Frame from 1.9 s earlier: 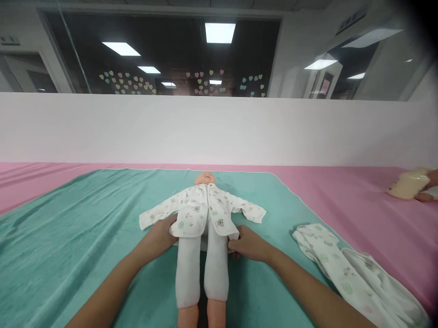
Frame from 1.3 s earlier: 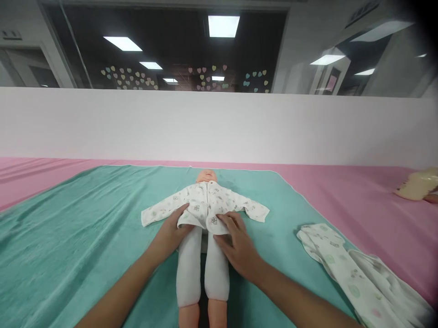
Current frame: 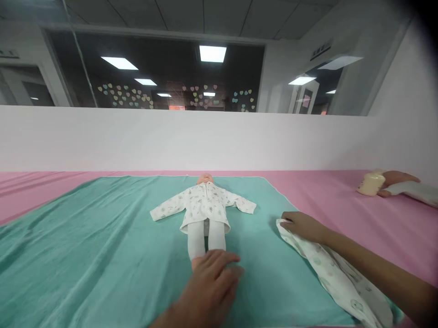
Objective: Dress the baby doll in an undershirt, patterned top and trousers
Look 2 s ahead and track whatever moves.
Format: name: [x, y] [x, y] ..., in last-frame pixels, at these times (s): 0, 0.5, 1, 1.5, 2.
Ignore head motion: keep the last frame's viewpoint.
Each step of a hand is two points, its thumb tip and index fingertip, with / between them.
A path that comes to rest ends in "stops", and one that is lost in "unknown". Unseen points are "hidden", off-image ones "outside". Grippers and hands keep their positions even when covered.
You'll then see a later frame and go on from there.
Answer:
white patterned baby trousers: [332, 272] [253, 253] [217, 282] [252, 299] [237, 324]
left hand: [232, 279]/[243, 271] [244, 289]/[240, 261] [203, 226]/[210, 232] [251, 306]/[238, 280] outside
right hand: [283, 222]/[290, 227] [280, 206]/[271, 211] outside [246, 264]/[264, 268] [260, 326]/[272, 313]

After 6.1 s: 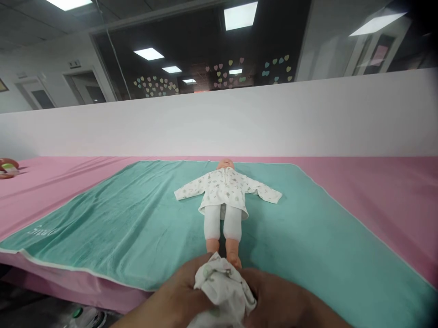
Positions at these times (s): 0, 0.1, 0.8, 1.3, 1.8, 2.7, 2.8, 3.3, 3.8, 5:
white patterned baby trousers: [223, 290] [219, 288] [223, 277] [226, 273] [224, 265] [219, 228] [213, 220] [212, 221] [215, 224] [218, 225]
left hand: [228, 279]/[235, 272] [229, 264]/[231, 261] [230, 247]/[231, 243] [232, 242]/[227, 249] [229, 227]/[233, 229] [209, 194]/[212, 194] [199, 190]/[199, 187] [204, 200]/[205, 196] [210, 210]/[213, 204] [209, 214]/[216, 211]
right hand: outside/[218, 305] [236, 299]/[223, 277] [240, 249]/[232, 238] [238, 245]/[230, 235] [246, 228]/[240, 224] [246, 211]/[242, 214] [246, 214]/[241, 215] [226, 206]/[232, 211] [222, 192]/[219, 201] [215, 203]/[210, 205]

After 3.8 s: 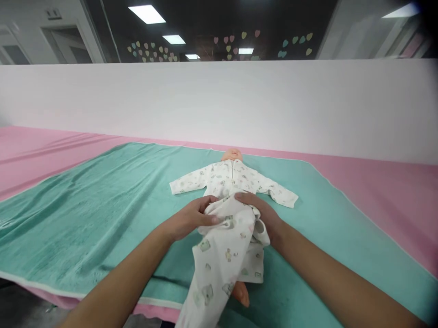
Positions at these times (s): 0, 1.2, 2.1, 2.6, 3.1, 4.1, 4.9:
white patterned baby trousers: [226, 241] [229, 245] [224, 240] [221, 233] [226, 240] [215, 275] [223, 257]
left hand: [220, 220]/[222, 209] [218, 226]/[226, 220] [212, 204]/[220, 213] [204, 222]/[215, 209] [225, 232]/[223, 191] [201, 302]/[203, 278] [203, 259]/[193, 234]
right hand: [238, 197]/[232, 207] [229, 213]/[219, 212] [227, 237]/[216, 229] [219, 270]/[209, 240] [220, 225]/[215, 223] [219, 265]/[224, 247] [224, 276]/[211, 251]

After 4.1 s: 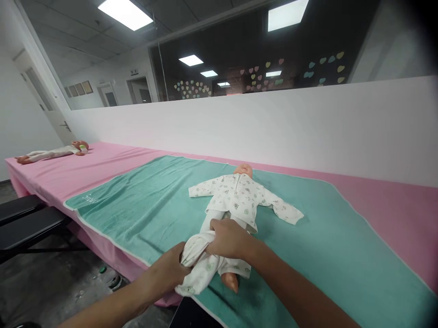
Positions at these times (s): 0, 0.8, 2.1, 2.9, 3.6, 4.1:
white patterned baby top: [236, 196] [236, 196] [238, 183] stops
white patterned baby trousers: [209, 260] [217, 246] [219, 240] [217, 241] [228, 240] [230, 239]
left hand: [193, 267]/[198, 255] [199, 240]/[196, 222] [196, 182]/[194, 184] [221, 203]/[222, 204] [225, 219]/[218, 216] [229, 215]/[228, 211]
right hand: [210, 248]/[217, 236] [210, 250]/[205, 234] [247, 195]/[243, 191] [227, 238]/[232, 236] [239, 207]/[236, 196] [240, 202]/[237, 188]

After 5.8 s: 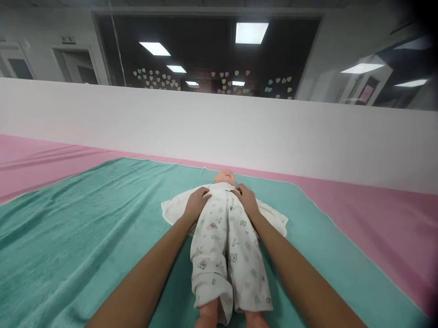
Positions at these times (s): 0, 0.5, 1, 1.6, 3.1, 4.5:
white patterned baby trousers: [227, 244] [226, 247] [225, 248] [230, 249] [229, 256] [227, 255]
right hand: [234, 191]/[235, 192] [247, 212]/[247, 216] [246, 215]/[248, 217] [250, 212]/[252, 214] [244, 207]/[244, 208] [232, 190]/[233, 194]

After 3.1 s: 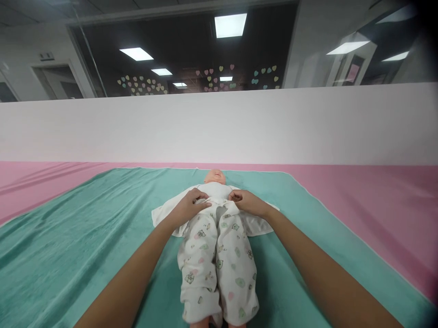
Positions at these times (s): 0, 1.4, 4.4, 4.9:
white patterned baby trousers: [218, 253] [217, 252] [204, 252] [205, 257]
left hand: [211, 203]/[210, 200] [211, 186]/[210, 191] unknown
right hand: [229, 204]/[230, 205] [218, 188]/[220, 192] [229, 218]/[229, 217] [226, 213]/[227, 216]

